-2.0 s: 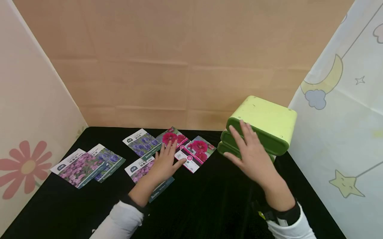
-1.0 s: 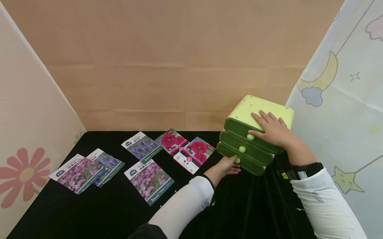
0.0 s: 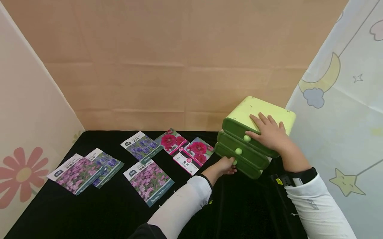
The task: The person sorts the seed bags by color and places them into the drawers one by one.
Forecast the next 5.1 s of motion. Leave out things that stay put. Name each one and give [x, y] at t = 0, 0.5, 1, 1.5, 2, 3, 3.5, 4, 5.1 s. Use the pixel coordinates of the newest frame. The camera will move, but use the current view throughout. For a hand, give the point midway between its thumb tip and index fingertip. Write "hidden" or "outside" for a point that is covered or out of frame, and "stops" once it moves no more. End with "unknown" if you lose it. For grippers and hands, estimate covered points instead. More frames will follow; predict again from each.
green bottom drawer: [238, 161] [239, 163] [240, 160] [239, 162] [237, 165] [233, 172] [231, 176] stops
left hand: [239, 162] [239, 162] [240, 161] [238, 164] [234, 171] [228, 184] [224, 193] [222, 194] [194, 141]
right hand: [252, 124] [253, 139] [255, 134] stops

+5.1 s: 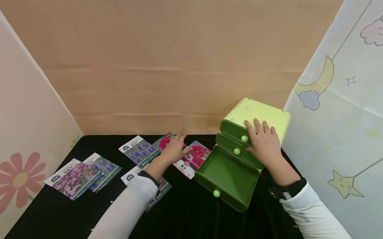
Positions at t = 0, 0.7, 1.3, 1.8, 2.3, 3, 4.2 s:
red flower seed packet: [193, 159] [193, 159] [194, 159] [194, 158] [191, 156] [191, 153] [185, 140]
left hand: [191, 144] [191, 147] [189, 152] [188, 152] [187, 152] [187, 150] [182, 137]

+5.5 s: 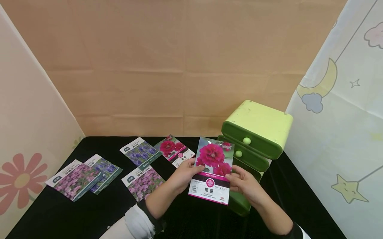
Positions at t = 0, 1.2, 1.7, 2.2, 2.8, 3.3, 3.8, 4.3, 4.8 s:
red flower seed packet: [212, 171] [215, 171] [221, 177] [223, 178] [224, 167] [226, 167] [224, 169] stops
left hand: [208, 164] [183, 143] [175, 144] [178, 149] [174, 150] stops
right hand: [228, 172] [234, 176] [241, 180] [243, 183] [244, 177] [241, 175] [238, 178] [244, 179] [243, 179]

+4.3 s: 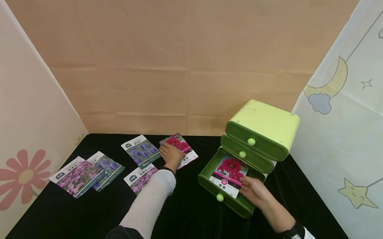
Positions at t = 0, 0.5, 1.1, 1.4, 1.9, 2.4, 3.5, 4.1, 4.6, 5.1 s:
red flower seed packet: [181, 149] [180, 149] [181, 148] [180, 143] [185, 145] [199, 166] [207, 180] [208, 180] [219, 181] [227, 177]
left hand: [175, 149] [175, 148] [176, 148] [178, 144] [181, 146] [195, 166] [203, 181] [203, 180] [201, 177] [212, 195]
right hand: [247, 180] [246, 180] [245, 176] [242, 170] [233, 167] [229, 172] [224, 178] [222, 180] [235, 181] [244, 178]

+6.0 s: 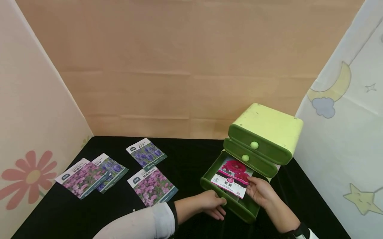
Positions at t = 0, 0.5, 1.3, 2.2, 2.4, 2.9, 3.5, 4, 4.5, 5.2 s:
green bottom drawer: [232, 200] [232, 200] [232, 200] [233, 201] [233, 201] [234, 199] [236, 188] [238, 178] [242, 172] [243, 168]
left hand: [229, 211] [230, 211] [230, 210] [231, 210] [231, 210] [232, 208] [236, 195] [240, 183] [245, 177] [247, 174]
right hand: [250, 179] [247, 179] [252, 177] [251, 149] [262, 136] [269, 129] [268, 131] unknown

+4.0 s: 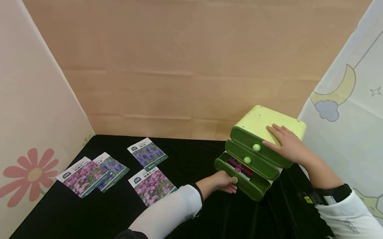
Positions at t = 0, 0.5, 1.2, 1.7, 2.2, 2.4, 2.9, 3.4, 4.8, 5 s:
green bottom drawer: [241, 181] [244, 175] [246, 171] [254, 176] [254, 176] [254, 176] [254, 176] [254, 176] hidden hidden
green middle drawer: [251, 160] [251, 160] [251, 160] [251, 160] [251, 160] [252, 160] [252, 159] [251, 161] [247, 166] [245, 168]
left hand: [241, 185] [246, 179] [249, 176] [246, 174] [251, 162] [257, 162] [257, 163] [256, 165] [247, 176] [245, 180]

